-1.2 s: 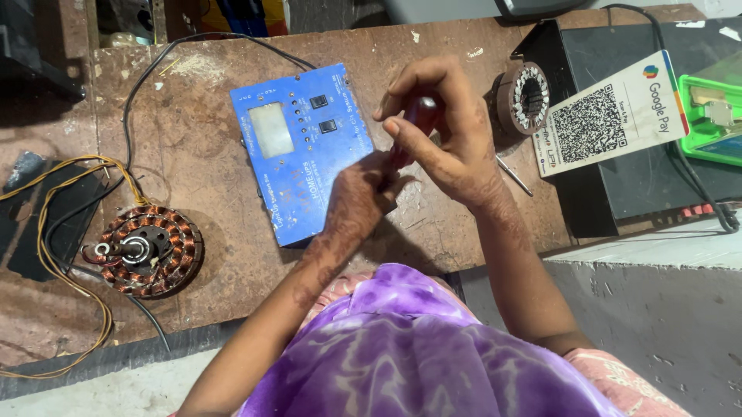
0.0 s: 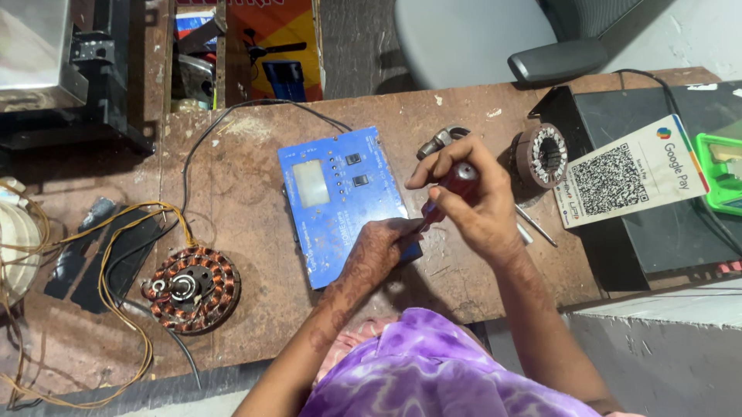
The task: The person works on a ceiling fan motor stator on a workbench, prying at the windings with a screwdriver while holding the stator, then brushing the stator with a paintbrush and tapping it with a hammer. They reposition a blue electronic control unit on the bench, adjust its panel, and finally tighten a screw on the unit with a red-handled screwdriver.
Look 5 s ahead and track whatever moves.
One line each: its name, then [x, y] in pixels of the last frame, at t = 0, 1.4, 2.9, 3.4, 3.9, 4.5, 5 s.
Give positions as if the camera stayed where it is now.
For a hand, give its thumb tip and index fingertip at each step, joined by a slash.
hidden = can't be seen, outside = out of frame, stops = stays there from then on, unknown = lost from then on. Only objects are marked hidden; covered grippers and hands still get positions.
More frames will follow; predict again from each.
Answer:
red-handled screwdriver: [444, 200] [521, 234] [458, 201] [441, 198] [443, 192] [431, 199] [432, 207]
left hand: [418, 237]/[426, 222] [416, 240]/[410, 233] [415, 232]/[423, 219] [417, 236]/[417, 222] [424, 236]/[415, 222] [426, 241]/[430, 226] [421, 242]/[428, 229]
right hand: [428, 189]/[438, 173] [551, 219]/[566, 216] [473, 186]/[478, 172] [441, 173]/[467, 137] [420, 170]/[439, 159] [419, 202]/[413, 172] [428, 198]/[429, 179]

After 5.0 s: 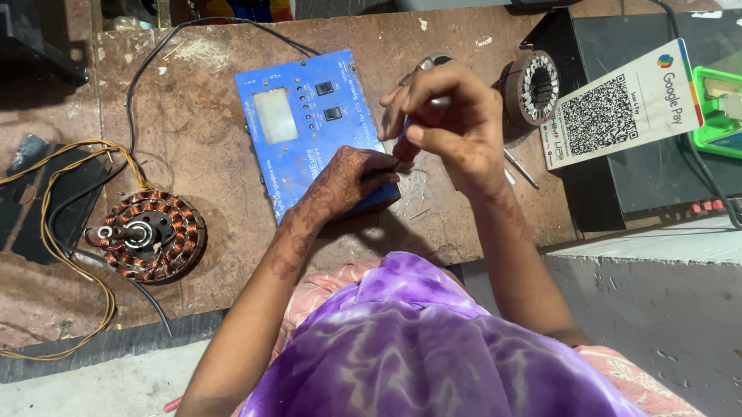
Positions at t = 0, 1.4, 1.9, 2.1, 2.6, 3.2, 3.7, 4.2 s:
red-handled screwdriver: [413, 136] [432, 127] [468, 107] [467, 122] [448, 158] [427, 158] [402, 152] [394, 156]
left hand: [400, 181]/[408, 168] [400, 181]/[402, 165] [392, 186]/[397, 162] [390, 183]/[390, 175] [380, 193]/[390, 177] [364, 196]/[369, 183] [352, 207]/[363, 190] [358, 199]/[364, 182]
right hand: [409, 125]/[410, 102] [417, 109]/[452, 47] [478, 65]/[509, 49] [467, 71]/[488, 61] [450, 124]/[464, 112] [448, 123]/[477, 111] [403, 116]/[432, 97] [391, 126]/[418, 106]

